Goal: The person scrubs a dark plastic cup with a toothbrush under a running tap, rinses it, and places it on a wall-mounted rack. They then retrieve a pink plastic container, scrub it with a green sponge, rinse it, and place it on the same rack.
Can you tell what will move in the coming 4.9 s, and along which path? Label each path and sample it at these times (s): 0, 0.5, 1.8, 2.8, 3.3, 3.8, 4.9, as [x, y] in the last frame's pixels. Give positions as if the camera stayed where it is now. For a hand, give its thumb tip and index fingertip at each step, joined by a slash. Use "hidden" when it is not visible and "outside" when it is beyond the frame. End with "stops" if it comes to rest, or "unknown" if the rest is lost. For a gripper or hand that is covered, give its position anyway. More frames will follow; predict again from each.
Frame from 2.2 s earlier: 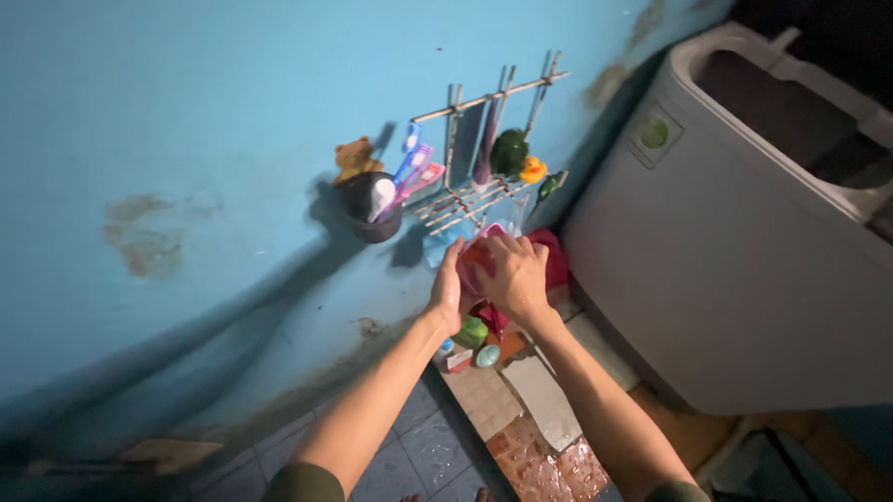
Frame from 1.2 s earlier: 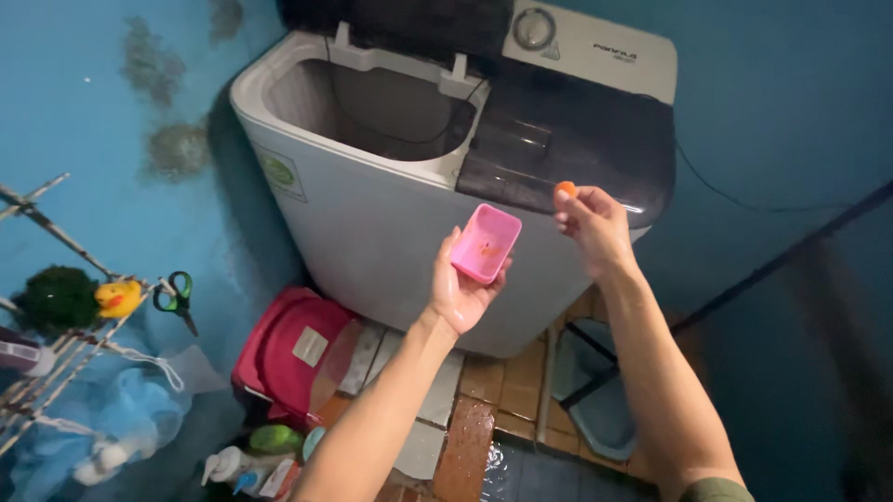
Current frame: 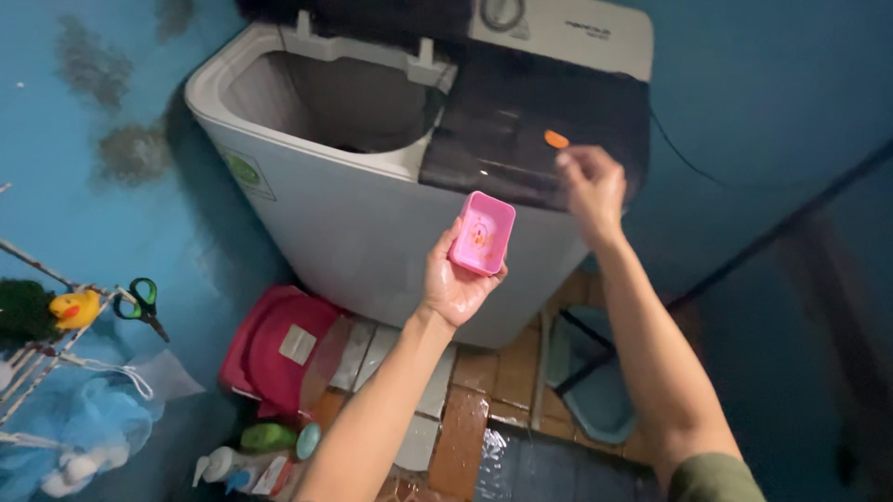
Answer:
pink soap dish base: [481, 237] [630, 414] outside [737, 500] [725, 490] [723, 490] [712, 484]
pink perforated soap dish tray: [483, 233] [632, 409] outside outside outside outside outside
left hand: [455, 222]/[479, 219] [613, 390]/[637, 388] [738, 483]/[738, 493] outside/[752, 487] outside/[730, 488] [720, 501]/[742, 471] outside/[716, 485]
right hand: [559, 160]/[560, 159] [653, 415]/[661, 391] outside outside outside outside outside

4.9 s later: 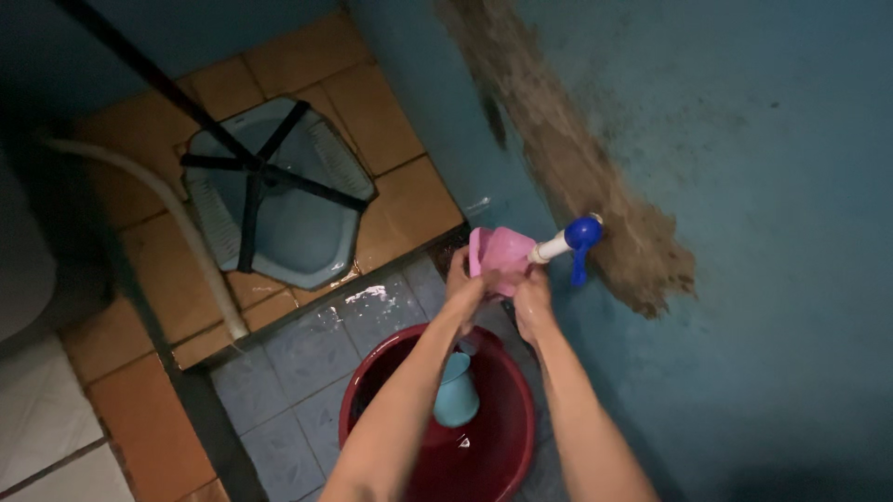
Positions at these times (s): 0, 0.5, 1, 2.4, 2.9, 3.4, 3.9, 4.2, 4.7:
pink soap dish base: [477, 255] [465, 253] [456, 260] [444, 272] [480, 236] [456, 252] [305, 338] [157, 467] outside
pink perforated soap dish tray: [507, 258] [491, 255] [484, 263] [476, 270] [524, 247] [538, 224] [391, 266] [208, 407] outside
blue tap handle: [582, 238] [582, 238] [599, 252] [614, 283] stops
left hand: [495, 273]/[485, 250] [483, 278]/[472, 235] [474, 287]/[463, 239] [466, 295]/[445, 241] [491, 228]/[477, 219] [456, 267]/[438, 241] [311, 349]/[276, 331] [151, 488]/[177, 445] outside
right hand: [511, 273]/[515, 256] [541, 297]/[546, 263] [557, 290]/[612, 257] [481, 267]/[479, 263] [532, 253]/[542, 237] [524, 236]/[528, 224] [394, 278]/[393, 258] [205, 423]/[198, 403] outside

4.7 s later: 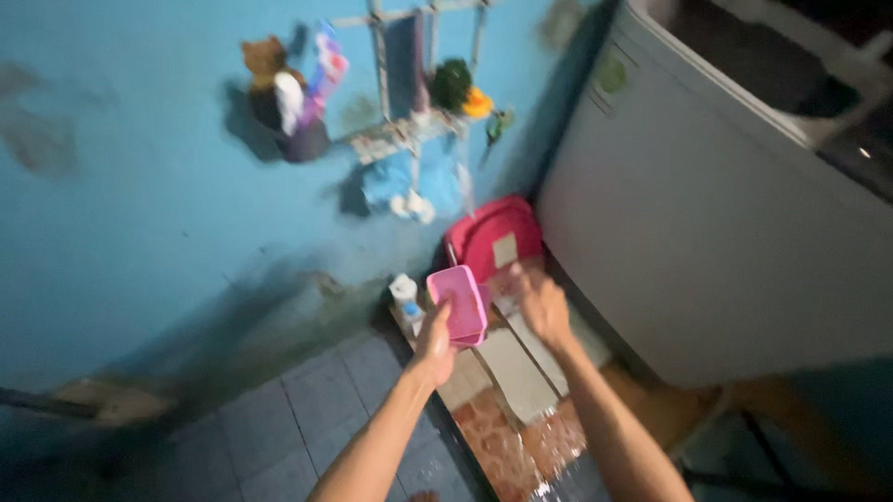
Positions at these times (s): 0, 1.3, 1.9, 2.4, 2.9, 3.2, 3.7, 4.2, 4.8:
pink soap dish base: [456, 301] [441, 228] [693, 397] [747, 440] [503, 295] [422, 264] [433, 244] [746, 413] outside
pink perforated soap dish tray: [472, 332] [444, 263] [611, 363] outside [538, 302] [450, 261] [461, 243] [833, 454] outside
dark green scrubbing sponge: [449, 84] [566, 102] [745, 393] [861, 478] [596, 249] [485, 143] [527, 145] [777, 457] outside
left hand: [450, 298]/[468, 296] [434, 225]/[443, 223] [695, 352]/[724, 380] [730, 391]/[781, 422] [465, 261]/[525, 273] [376, 235]/[440, 237] [400, 215]/[451, 217] [754, 398]/[768, 419] outside
right hand: [519, 269]/[520, 278] [587, 100]/[564, 88] [722, 396]/[747, 365] [865, 464]/[837, 437] [601, 231]/[591, 221] [500, 125]/[488, 119] [532, 146]/[534, 150] [733, 452]/[743, 430] outside

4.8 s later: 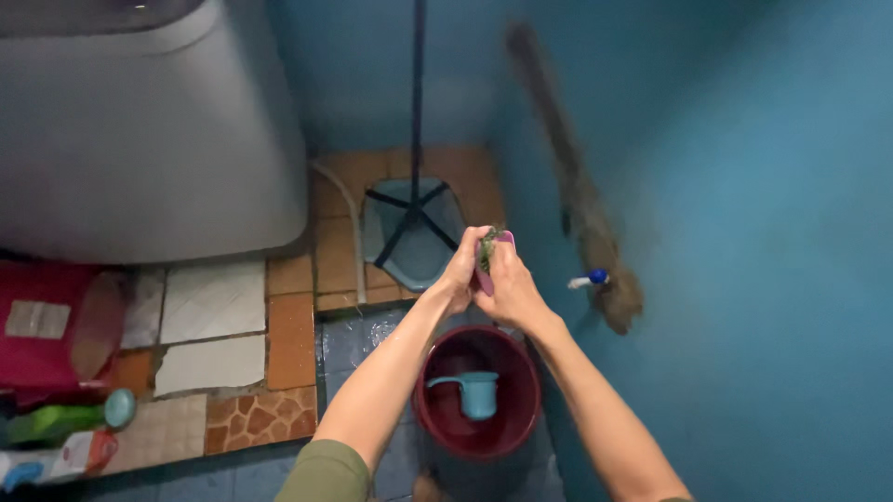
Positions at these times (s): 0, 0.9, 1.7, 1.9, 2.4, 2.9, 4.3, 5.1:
pink soap dish base: [486, 268] [497, 281] [336, 341] [330, 340] [342, 326] [468, 294] [505, 270] [511, 284]
pink perforated soap dish tray: [507, 243] [482, 251] [311, 372] [308, 377] [280, 351] stops
dark green scrubbing sponge: [487, 250] [504, 280] [331, 353] [325, 356] [343, 339] [471, 281] [517, 273] [524, 275]
blue tap handle: [597, 278] [597, 278] [597, 278] [597, 278] [597, 278] [597, 278] [597, 278] [564, 266]
left hand: [485, 228]/[505, 245] [477, 264]/[483, 269] [317, 388]/[301, 381] [311, 390]/[297, 387] [338, 314]/[354, 314] [460, 269]/[475, 270] [512, 264]/[513, 263] [511, 282]/[520, 277]
right hand: [479, 287]/[484, 251] [502, 303]/[505, 282] [345, 354]/[333, 349] [336, 358]/[324, 355] [361, 344]/[346, 333] [472, 291]/[471, 283] [510, 277]/[529, 264] [522, 278]/[553, 260]

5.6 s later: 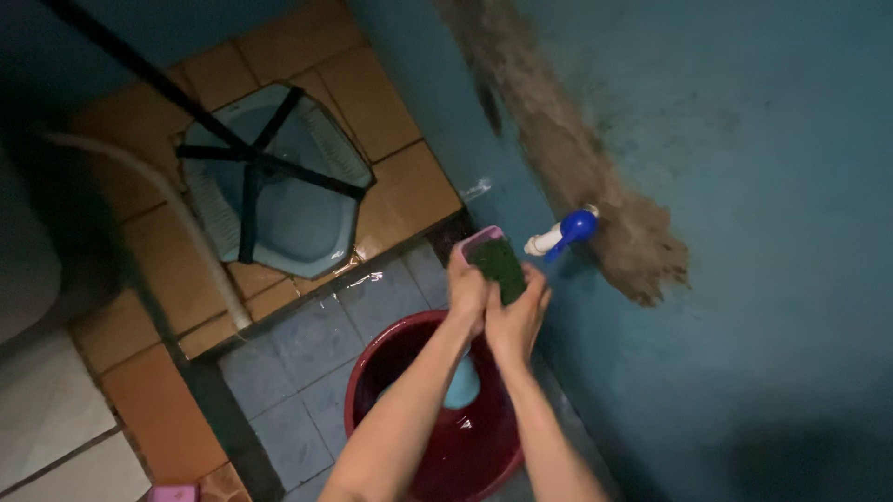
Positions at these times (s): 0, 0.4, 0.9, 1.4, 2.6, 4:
dark green scrubbing sponge: [498, 268] [504, 257] [537, 273] [570, 287] [514, 246] [526, 269]
blue tap handle: [578, 227] [578, 227] [576, 243] [590, 248] [596, 240] [596, 240]
left hand: [480, 256]/[483, 237] [497, 263]/[491, 236] [490, 265]/[486, 239] [480, 264]/[480, 238] [476, 253]/[482, 220] [463, 253]/[473, 229]
right hand: [495, 281]/[530, 262] [510, 261]/[518, 241] [547, 286]/[559, 253] [575, 298]/[600, 271] [514, 254]/[522, 237] [521, 264]/[527, 259]

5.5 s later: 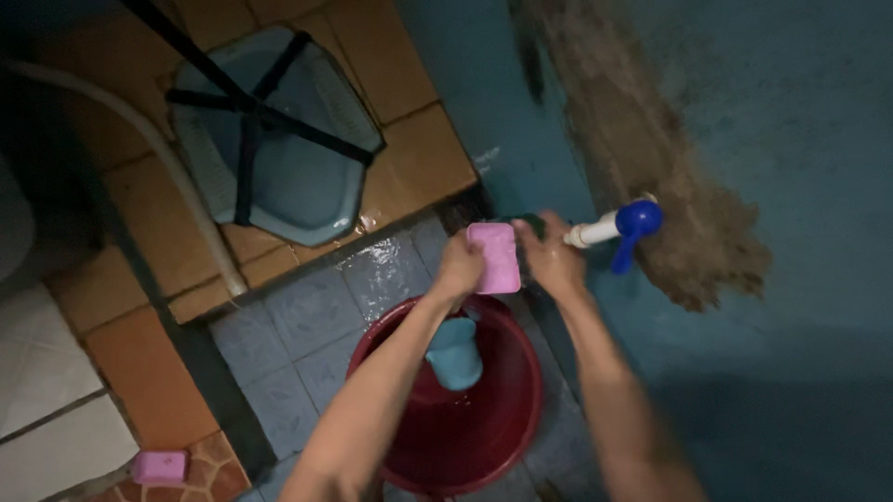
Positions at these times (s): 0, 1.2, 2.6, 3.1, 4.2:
pink soap dish base: [494, 258] [501, 212] [484, 202] [510, 212] [509, 217]
dark green scrubbing sponge: [529, 227] [516, 224] [543, 261] [513, 242] [511, 247]
left hand: [478, 248]/[481, 236] [500, 237]/[496, 217] [471, 226]/[472, 212] [487, 246]/[492, 226] [483, 243]/[487, 231]
right hand: [517, 230]/[537, 220] [512, 244]/[526, 229] [549, 244]/[558, 230] [496, 252]/[500, 234] [513, 262]/[505, 238]

